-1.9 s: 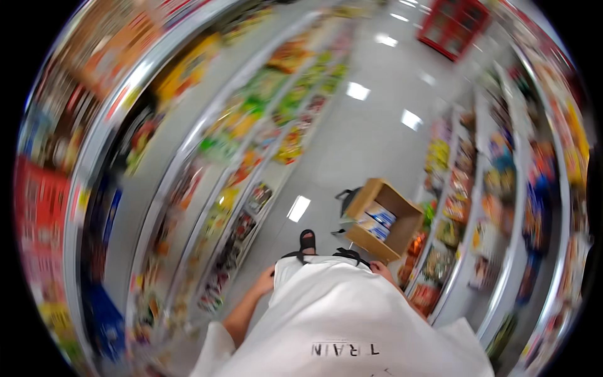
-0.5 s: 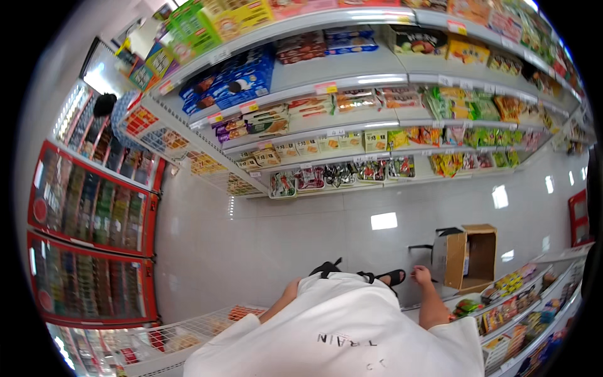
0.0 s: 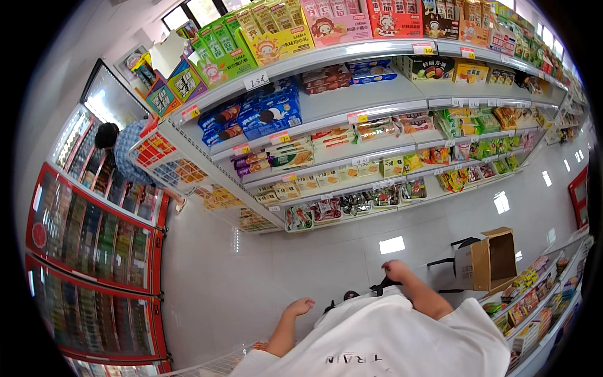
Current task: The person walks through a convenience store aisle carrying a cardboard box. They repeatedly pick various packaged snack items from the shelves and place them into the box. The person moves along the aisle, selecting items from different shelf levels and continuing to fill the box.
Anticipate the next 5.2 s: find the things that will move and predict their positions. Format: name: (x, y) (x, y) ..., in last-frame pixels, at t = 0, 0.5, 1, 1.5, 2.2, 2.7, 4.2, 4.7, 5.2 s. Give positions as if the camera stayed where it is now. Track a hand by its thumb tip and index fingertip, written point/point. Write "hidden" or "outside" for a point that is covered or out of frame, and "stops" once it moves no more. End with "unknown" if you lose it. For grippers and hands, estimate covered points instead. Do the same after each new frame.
brown and white snack pack: (326, 83) (326, 83) (326, 83) (326, 83) (342, 95) (340, 97) (273, 191) (277, 180) (293, 184)
brown and white snack pack: (325, 74) (325, 74) hidden hidden hidden (350, 106) (341, 91) (341, 91) (336, 90)
blue Oreo box: (270, 108) (270, 108) (270, 108) (270, 108) (270, 108) (270, 108) (272, 106) (283, 161) (308, 171)
left hand: (311, 306)/(313, 303) (353, 249)/(356, 247) (353, 113)/(346, 101) (334, 83)/(335, 68) (352, 102)/(341, 79) (354, 112)/(348, 95) (250, 193)/(256, 182) (252, 172)/(278, 153) (270, 170)/(295, 160)
right hand: (385, 271)/(381, 269) (377, 160)/(373, 158) (384, 99)/(381, 96) (382, 101)/(377, 96) (383, 98)/(377, 94) (384, 98)/(378, 93) (289, 114)/(283, 99) (298, 185)/(302, 165) (344, 108)/(344, 96)

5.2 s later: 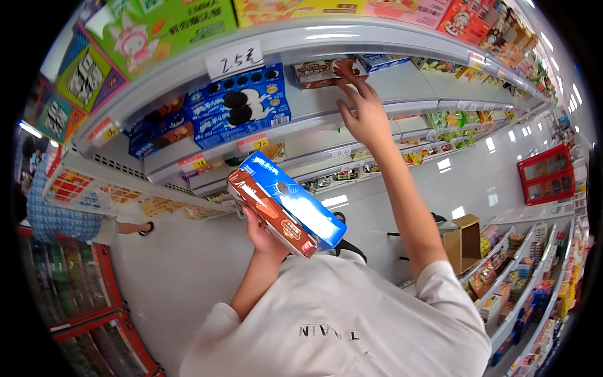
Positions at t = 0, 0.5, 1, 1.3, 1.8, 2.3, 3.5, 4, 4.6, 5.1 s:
brown and white snack pack: (270, 215) (289, 199) (272, 220) (267, 221) (337, 205) (436, 213) (473, 218) (472, 218) (467, 227) (468, 250)
brown and white snack pack: (329, 73) (326, 59) (326, 59) (326, 59) (326, 59) (326, 59) hidden hidden hidden hidden
blue Oreo box: (294, 199) (312, 186) (290, 198) (283, 201) (356, 203) (444, 216) (476, 264) (457, 244) (436, 233) (472, 229)
left hand: (239, 207)/(270, 181) (259, 191)/(291, 163) (241, 217)/(263, 188) (242, 220)/(260, 197) (340, 202)/(345, 187) (445, 203)/(443, 204) (481, 208)/(477, 216) (479, 212)/(473, 215) (474, 223)/(465, 219) (475, 246)/(467, 245)
right hand: (342, 103)/(342, 84) (364, 65)/(367, 59) (309, 79)/(310, 72) (323, 132)/(316, 123) (356, 273)/(359, 267) (374, 265)/(373, 267) (477, 273)/(475, 273) (462, 247)/(455, 248) (435, 235)/(432, 239) (474, 252)/(468, 252)

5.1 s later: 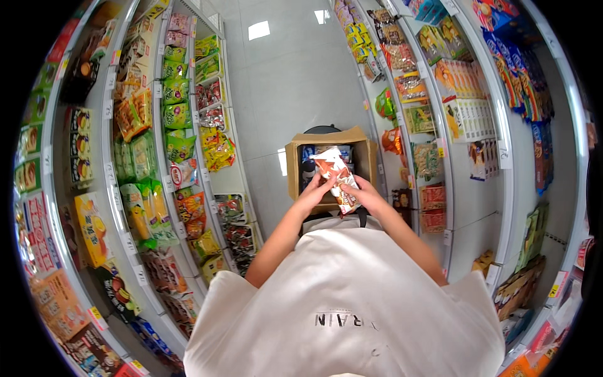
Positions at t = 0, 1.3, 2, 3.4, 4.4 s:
brown and white snack pack: (337, 178) (360, 184) (354, 174) (336, 162) (336, 162)
blue Oreo box: (308, 160) (324, 164) (309, 176) (334, 192) (334, 192)
left hand: (334, 177)/(332, 167) (331, 182)/(312, 165) (316, 194)/(311, 184) (318, 195)/(315, 186) (318, 178)/(323, 172)
right hand: (343, 184)/(341, 179) (364, 190)/(368, 181) (358, 187)/(367, 173) (347, 200)/(341, 190) (349, 187)/(365, 175)

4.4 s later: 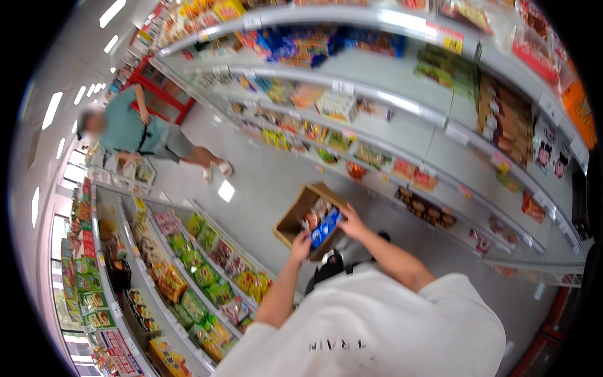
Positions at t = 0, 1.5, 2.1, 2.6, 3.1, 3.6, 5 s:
tan Franzzi biscuit pack: (504, 146) (504, 146) (504, 146) (504, 146) (504, 146) (501, 132) (359, 247)
tan Franzzi biscuit pack: (505, 129) (505, 129) (505, 129) (505, 129) (505, 129) (503, 127) (345, 271)
left hand: (311, 238)/(311, 232) (311, 246)/(307, 241) (354, 277)/(358, 274) (417, 232)/(418, 230) (476, 133)/(472, 115) (482, 130)/(468, 106) (337, 264)/(331, 251)
right hand: (336, 224)/(340, 206) (420, 280)/(420, 275) (386, 345)/(382, 349) (452, 271)/(452, 264) (532, 175)/(538, 163) (523, 163)/(527, 147) (377, 253)/(370, 251)

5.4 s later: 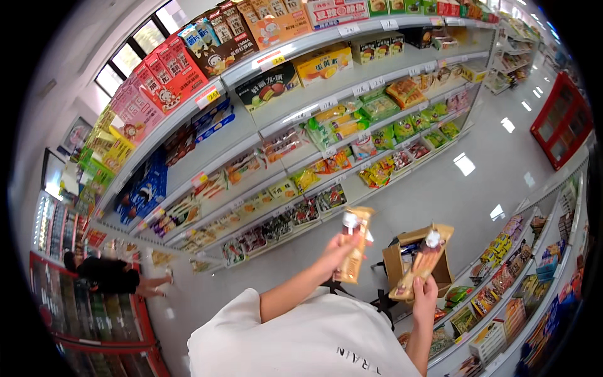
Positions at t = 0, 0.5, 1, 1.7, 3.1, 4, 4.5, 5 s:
tan Franzzi biscuit pack: (421, 262) (434, 234) (434, 275) (411, 269) hidden hidden hidden hidden
tan Franzzi biscuit pack: (352, 245) (354, 261) (373, 248) (356, 254) (406, 271) stops
left hand: (359, 238)/(362, 236) (343, 246)/(359, 247) (367, 232)/(380, 236) (350, 240)/(360, 242) (396, 281)/(398, 276) (397, 279)/(397, 274) stops
right hand: (416, 280)/(415, 273) (435, 251)/(433, 249) (435, 284)/(437, 285) (403, 281)/(405, 277) (398, 281)/(409, 269) (394, 276)/(399, 272) (399, 281)/(414, 268) (403, 285)/(407, 276)

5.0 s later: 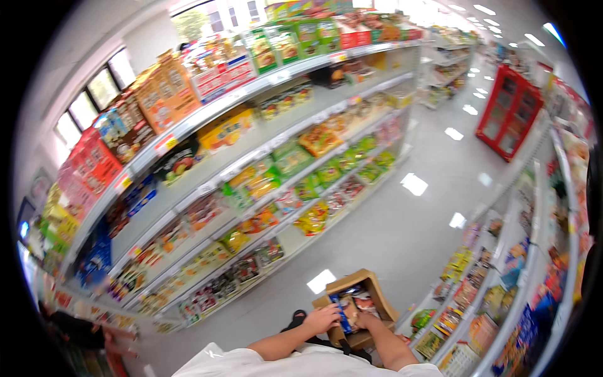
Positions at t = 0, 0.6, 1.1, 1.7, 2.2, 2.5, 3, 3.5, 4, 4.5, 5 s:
left hand: (338, 326)/(339, 319) (336, 320)/(342, 317) (304, 318)/(309, 319) (300, 354)/(302, 350) (288, 366)/(291, 366) (294, 374)/(294, 376) unknown
right hand: (352, 327)/(356, 317) outside outside outside (234, 365)/(235, 364) outside/(249, 376) (238, 376)/outside outside outside unknown

